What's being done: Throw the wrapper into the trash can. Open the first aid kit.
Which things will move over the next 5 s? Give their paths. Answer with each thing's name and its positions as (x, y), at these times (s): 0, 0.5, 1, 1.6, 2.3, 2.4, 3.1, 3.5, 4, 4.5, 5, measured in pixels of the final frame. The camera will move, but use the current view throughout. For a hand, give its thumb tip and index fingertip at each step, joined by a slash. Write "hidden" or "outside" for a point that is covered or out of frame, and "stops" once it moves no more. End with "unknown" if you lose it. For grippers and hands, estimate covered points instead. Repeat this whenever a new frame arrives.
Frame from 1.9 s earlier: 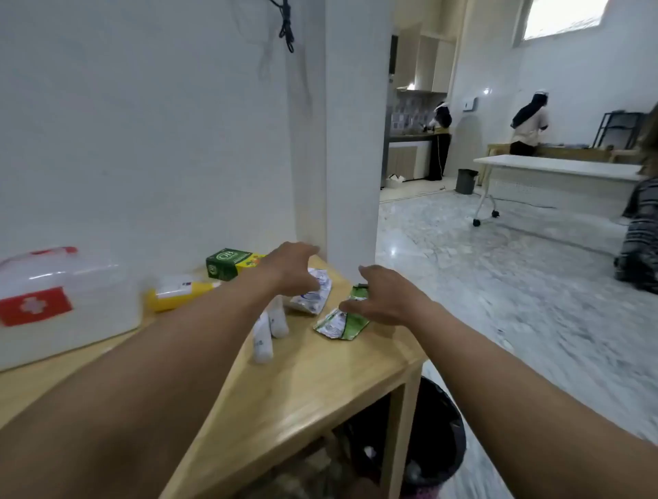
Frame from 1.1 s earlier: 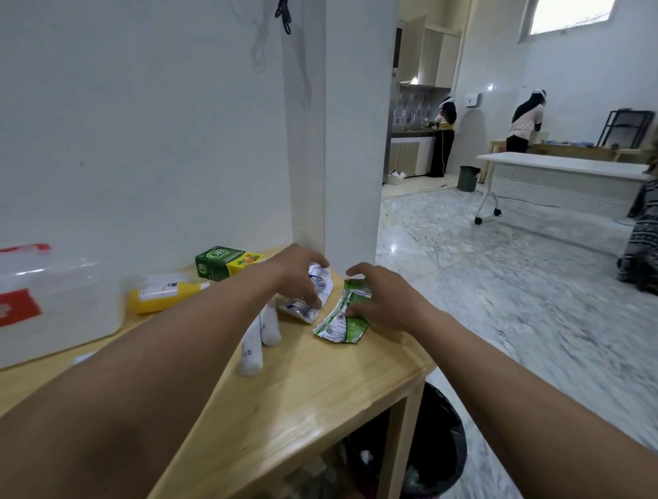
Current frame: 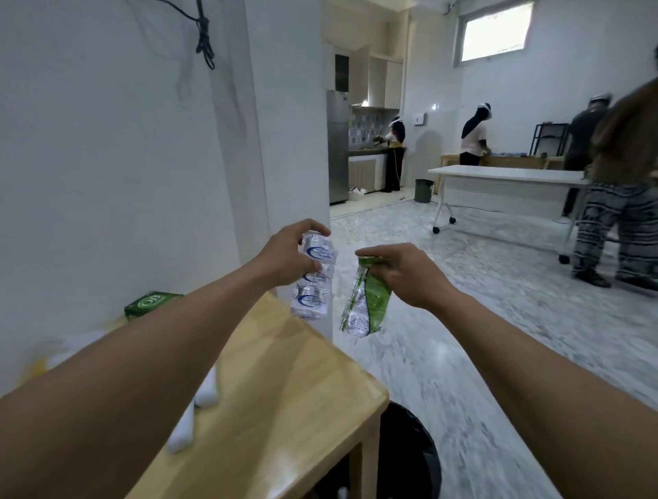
white and blue wrapper: (314, 276) (368, 300) (367, 342) hidden hidden hidden hidden hidden hidden hidden hidden
green and white wrapper: (366, 298) (406, 333) (399, 386) (386, 478) hidden hidden hidden hidden hidden hidden hidden
left hand: (321, 270)/(329, 236) (369, 293)/(380, 273) (365, 329)/(380, 321) (358, 310)/(357, 295) (78, 251)/(65, 201) outside outside outside outside outside outside
right hand: (374, 268)/(357, 254) (414, 313)/(401, 300) (407, 371)/(396, 360) (386, 338)/(392, 327) (179, 253)/(204, 209) (118, 260)/(150, 209) outside outside outside outside outside

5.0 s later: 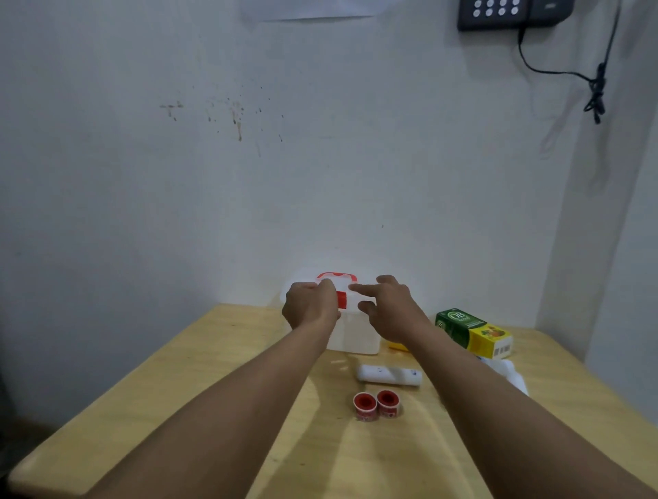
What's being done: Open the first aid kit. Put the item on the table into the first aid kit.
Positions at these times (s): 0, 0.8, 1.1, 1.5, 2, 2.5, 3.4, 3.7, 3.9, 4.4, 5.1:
first aid kit with clear lid: (339, 316) (331, 314) (330, 309) (329, 297) stops
green and yellow carton: (474, 333) (474, 333) (474, 333) (474, 333) (474, 333) (474, 333) (474, 333) (467, 332) (466, 329) (419, 272) (353, 307)
left hand: (322, 289)/(325, 289) (322, 275)/(282, 263) (312, 249)/(275, 249) (284, 256)/(281, 239) (295, 255)/(283, 232) (307, 262)/(287, 242) (342, 306)/(330, 289) (341, 305)/(329, 290) (339, 303)/(330, 289) (302, 298)/(294, 282) (303, 300)/(302, 287)
right hand: (365, 300)/(351, 281) (364, 298)/(379, 276) (365, 275)/(383, 272) (366, 273)/(382, 245) (370, 276)/(386, 246) (356, 285)/(384, 255) (465, 338)/(473, 328) (485, 347)/(490, 335) (482, 336)/(486, 326) (438, 267)/(437, 254) (359, 298)/(356, 288)

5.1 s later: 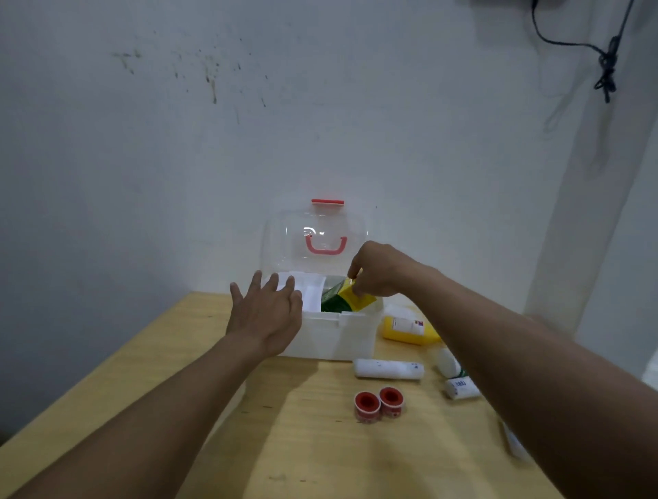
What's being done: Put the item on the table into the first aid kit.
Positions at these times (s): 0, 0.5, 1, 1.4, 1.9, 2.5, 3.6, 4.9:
green and yellow carton: (349, 296) (340, 306) (341, 307) (341, 307) (341, 307) (341, 307) hidden hidden
clear plastic bottle: hidden hidden hidden (399, 309) (411, 293) (367, 284) (337, 297) hidden
left hand: (293, 290)/(290, 274) (295, 292)/(292, 276) (303, 289)/(301, 276) (303, 290)/(301, 278) (299, 285)/(299, 273) (296, 289)/(298, 282) (298, 287)/(300, 280) (327, 298)/(325, 288)
right hand: (356, 286)/(351, 275) (355, 298)/(352, 290) (404, 281)/(399, 278) (397, 316)/(404, 308) (417, 299)/(422, 289) (367, 280)/(375, 272) (354, 292)/(352, 291) (464, 338)/(465, 319)

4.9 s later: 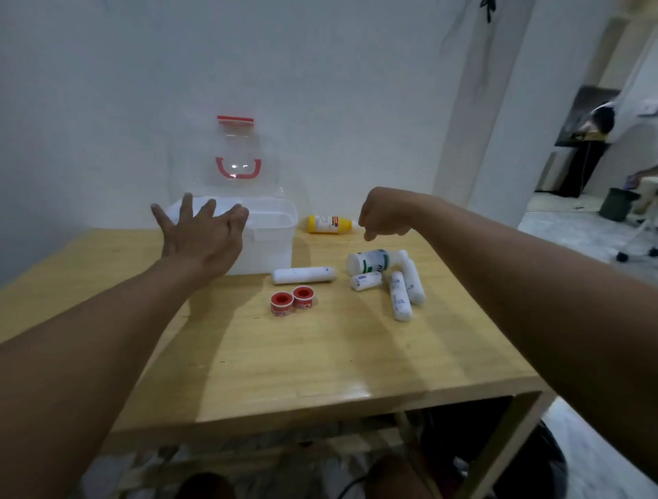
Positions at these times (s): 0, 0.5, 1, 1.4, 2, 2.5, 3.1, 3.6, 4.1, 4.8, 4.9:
pair of long white bandage rolls: (406, 289) (419, 299) (435, 252) (315, 196) (267, 215) hidden hidden hidden hidden hidden hidden
short white bandage roll: (367, 280) (367, 280) (367, 280) (367, 280) (367, 280) (367, 280) (367, 280) (367, 280) (366, 283) (346, 287) (362, 293)
left hand: (239, 213)/(239, 208) (244, 213)/(232, 203) (230, 207)/(224, 199) (196, 208)/(191, 198) (197, 213)/(199, 202) (197, 213)/(199, 203) (201, 209)/(201, 198) (233, 224)/(220, 202) (239, 226)/(220, 205) stops
right hand: (365, 239)/(367, 226) (394, 303)/(413, 283) (423, 263)/(432, 243) (314, 210)/(317, 195) (275, 220)/(255, 214) (247, 225)/(247, 225) (256, 209)/(253, 214) (331, 221)/(321, 230) (368, 282)/(346, 265) (317, 284)/(311, 268) (317, 286)/(312, 269)

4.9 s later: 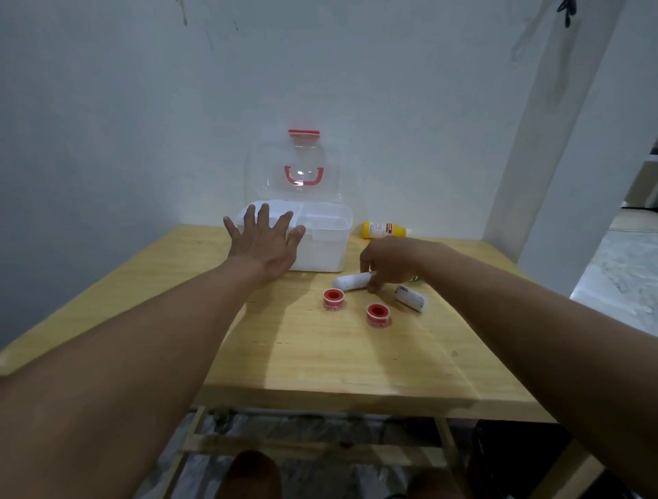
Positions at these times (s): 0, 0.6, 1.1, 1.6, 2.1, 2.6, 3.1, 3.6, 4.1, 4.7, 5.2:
yellow bottle: (385, 230) (385, 230) (385, 230) (385, 230) (385, 230) (385, 230) (385, 230) (382, 230) (379, 228) (377, 185) (337, 197)
long white bandage roll: (359, 281) (399, 286) (384, 237) (327, 217) (310, 226) hidden hidden hidden hidden hidden hidden
short white bandage roll: (410, 298) (416, 301) (397, 259) hidden hidden hidden hidden hidden hidden hidden hidden
left hand: (299, 227)/(287, 209) (302, 228)/(286, 213) (291, 217)/(284, 205) (271, 213)/(271, 203) (269, 214)/(271, 206) (269, 213)/(271, 209) (292, 211)/(291, 204) (292, 212)/(291, 210) (291, 213)/(291, 210) (292, 213)/(291, 209) (291, 213)/(286, 206)
right hand: (366, 288)/(363, 271) (402, 298)/(414, 277) (397, 263)/(405, 250) (339, 209)/(340, 199) (324, 225)/(314, 227) (320, 222)/(305, 230) (360, 196)/(358, 201) (398, 231)/(400, 223) (390, 231)/(395, 221) (379, 158)/(374, 151) (337, 170)/(331, 162)

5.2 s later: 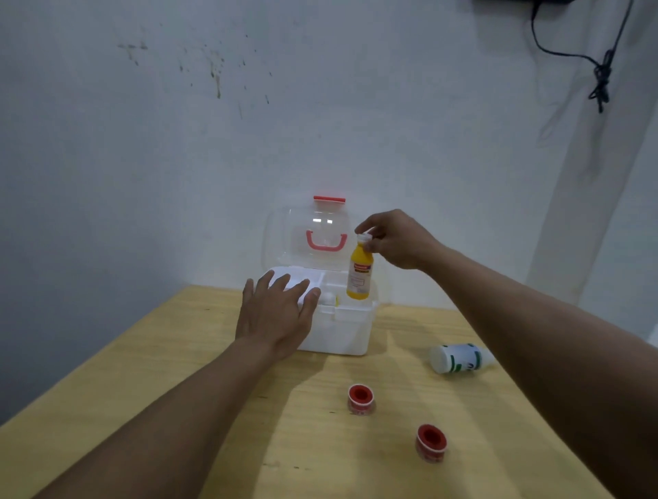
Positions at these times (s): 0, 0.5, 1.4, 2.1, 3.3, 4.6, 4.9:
yellow bottle: (361, 269) (355, 292) stops
white bottle with green label: (461, 358) (461, 358) (464, 361) (461, 328) (364, 295) stops
red tape roll: (431, 442) (431, 442) (431, 442) (431, 442) (431, 442) (398, 422) (373, 412)
left hand: (313, 289)/(306, 277) (314, 289)/(307, 280) (322, 300)/(314, 281) (302, 290)/(297, 272) (312, 297)/(312, 283) (310, 313)/(300, 279) (289, 305)/(286, 274)
right hand: (364, 242)/(357, 233) (356, 276)/(347, 267) (503, 347)/(475, 336) (461, 300)/(452, 292) (360, 294)/(356, 278) (383, 431)/(377, 373) (347, 406)/(355, 381)

